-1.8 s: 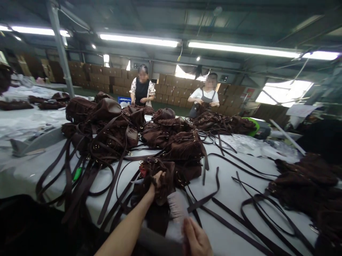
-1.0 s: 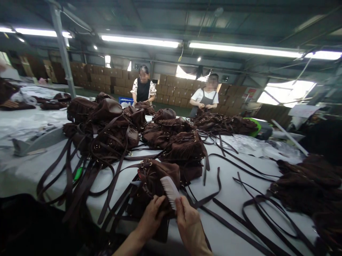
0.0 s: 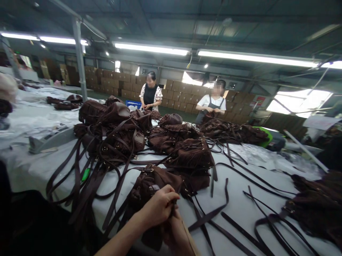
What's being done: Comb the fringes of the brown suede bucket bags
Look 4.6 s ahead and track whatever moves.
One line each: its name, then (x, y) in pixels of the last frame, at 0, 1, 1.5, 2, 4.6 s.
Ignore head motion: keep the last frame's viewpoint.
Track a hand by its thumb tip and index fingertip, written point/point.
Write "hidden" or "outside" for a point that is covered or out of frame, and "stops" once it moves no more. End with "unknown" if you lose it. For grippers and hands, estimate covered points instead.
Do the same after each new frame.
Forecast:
pale lilac comb: (157, 189) (174, 201) (142, 241) (184, 208) (181, 247)
left hand: (172, 204)/(182, 202) (173, 216)/(178, 198) unknown
right hand: (164, 203)/(159, 208) (181, 206)/(179, 189) (177, 232)/(170, 210) (186, 210)/(189, 201) (194, 254)/(189, 232)

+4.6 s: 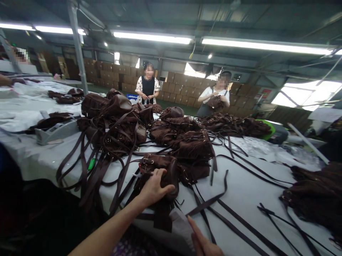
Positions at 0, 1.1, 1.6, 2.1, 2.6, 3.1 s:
pale lilac comb: (183, 226) (162, 190) (180, 190) (206, 191) (184, 193) hidden
brown suede fringed bucket bag: (158, 182) (157, 180) (163, 195) (166, 184) (168, 193) (169, 188)
left hand: (172, 185)/(167, 173) (144, 176)/(141, 170) (146, 187)/(147, 179) (155, 175)/(162, 161) (155, 173)/(166, 161) (155, 167)/(162, 158)
right hand: (195, 231)/(190, 213) (160, 199)/(162, 185) unknown

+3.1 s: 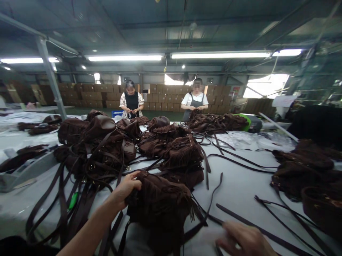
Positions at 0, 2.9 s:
left hand: (140, 189)/(147, 176) (136, 174)/(137, 172)
right hand: (218, 238)/(228, 241) (184, 224)/(178, 210)

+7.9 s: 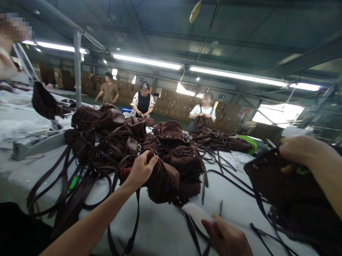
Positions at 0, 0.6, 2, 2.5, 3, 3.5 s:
pale lilac comb: (199, 216) (163, 224) hidden (187, 221) (180, 218) (172, 214)
brown suede fringed bucket bag: (158, 179) (168, 187) hidden (153, 202) (153, 204) (152, 204)
left hand: (160, 155)/(157, 160) (166, 156)/(165, 156) unknown
right hand: (203, 223)/(210, 232) (171, 223)/(175, 228) unknown

